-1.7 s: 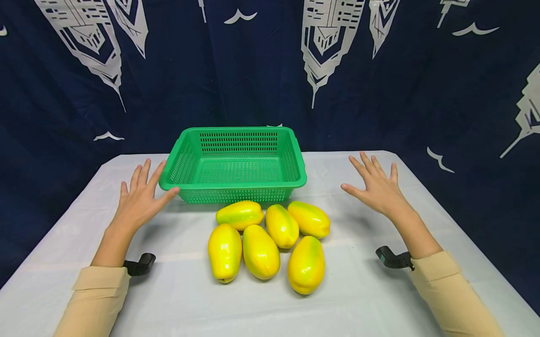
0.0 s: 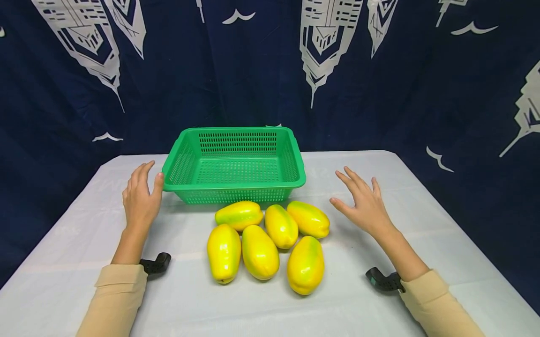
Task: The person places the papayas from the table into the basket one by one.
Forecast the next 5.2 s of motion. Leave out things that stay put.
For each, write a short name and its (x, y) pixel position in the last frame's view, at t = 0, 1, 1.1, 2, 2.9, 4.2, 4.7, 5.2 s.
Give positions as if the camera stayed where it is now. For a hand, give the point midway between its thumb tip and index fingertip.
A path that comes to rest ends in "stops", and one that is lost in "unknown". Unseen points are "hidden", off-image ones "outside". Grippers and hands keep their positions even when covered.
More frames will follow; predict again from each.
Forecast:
left hand: (163, 167) (162, 171) (162, 171) (174, 174) stops
right hand: (339, 185) (328, 203) (328, 202) (325, 207) (321, 213) stops

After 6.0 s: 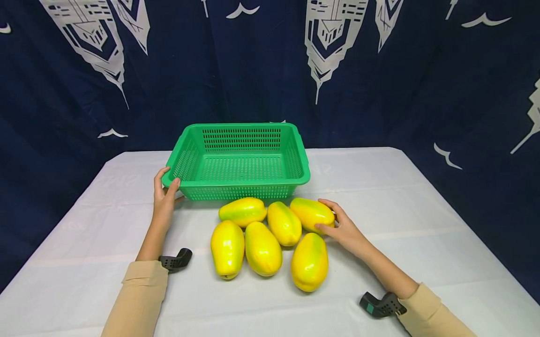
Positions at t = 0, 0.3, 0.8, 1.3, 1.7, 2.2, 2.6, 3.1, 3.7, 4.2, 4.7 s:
yellow papaya: (312, 215) (313, 214) (315, 209) (320, 205) (321, 205) (319, 207) (319, 207) (322, 205) (328, 197) (323, 188) (319, 178)
right hand: (323, 211) (324, 210) (327, 207) (332, 204) (333, 204) (331, 207) (331, 207) (335, 205) (341, 197) (336, 188) (333, 179)

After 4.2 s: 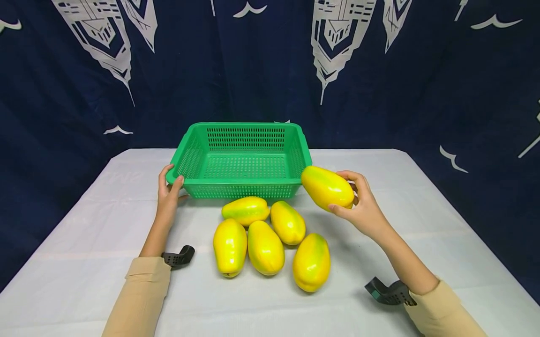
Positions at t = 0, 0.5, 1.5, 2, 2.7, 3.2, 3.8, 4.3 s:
yellow papaya: (327, 188) (323, 179) (313, 167) (306, 167) (299, 162) (295, 162) (291, 163) (287, 168)
right hand: (339, 189) (337, 180) (326, 168) (317, 167) (309, 159) (307, 158) (299, 158) (296, 164)

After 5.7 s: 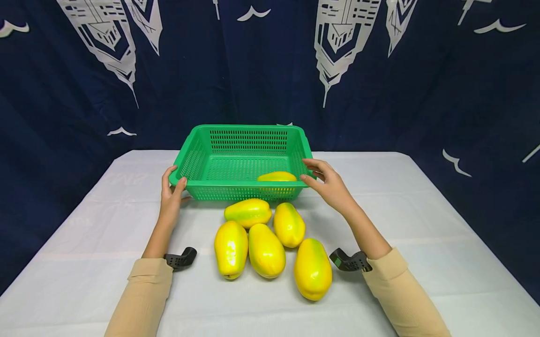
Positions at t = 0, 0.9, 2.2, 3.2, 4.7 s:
right hand: (308, 168) (309, 184) (319, 223) (320, 246) (308, 270)

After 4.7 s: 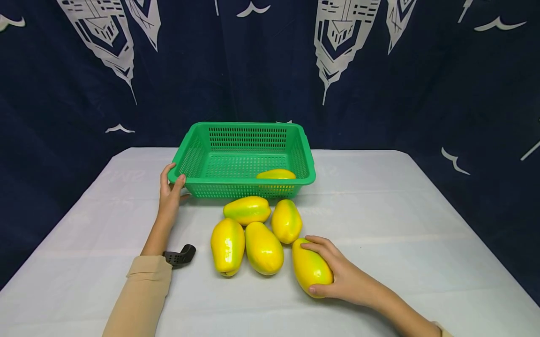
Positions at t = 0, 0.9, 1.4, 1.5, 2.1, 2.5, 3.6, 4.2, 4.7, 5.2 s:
yellow papaya: (312, 268) (312, 269) (312, 268) (312, 267) (314, 264) (315, 259) (322, 245) (319, 232) (318, 214) (314, 195)
right hand: (307, 267) (309, 271) (309, 269) (310, 269) (311, 263) (315, 259) (322, 244) (319, 231) (319, 213) (316, 193)

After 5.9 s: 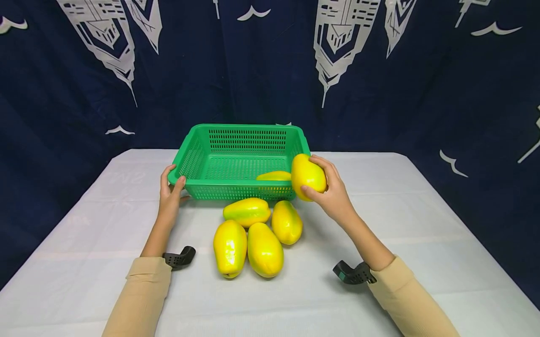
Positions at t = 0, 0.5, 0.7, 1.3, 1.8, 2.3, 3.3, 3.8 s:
yellow papaya: (308, 178) (302, 170) (301, 166) (298, 163) (295, 161) (292, 161) (265, 164) (265, 164)
right hand: (311, 172) (306, 163) (304, 160) (303, 156) (299, 156) (299, 158) (309, 164) (310, 170)

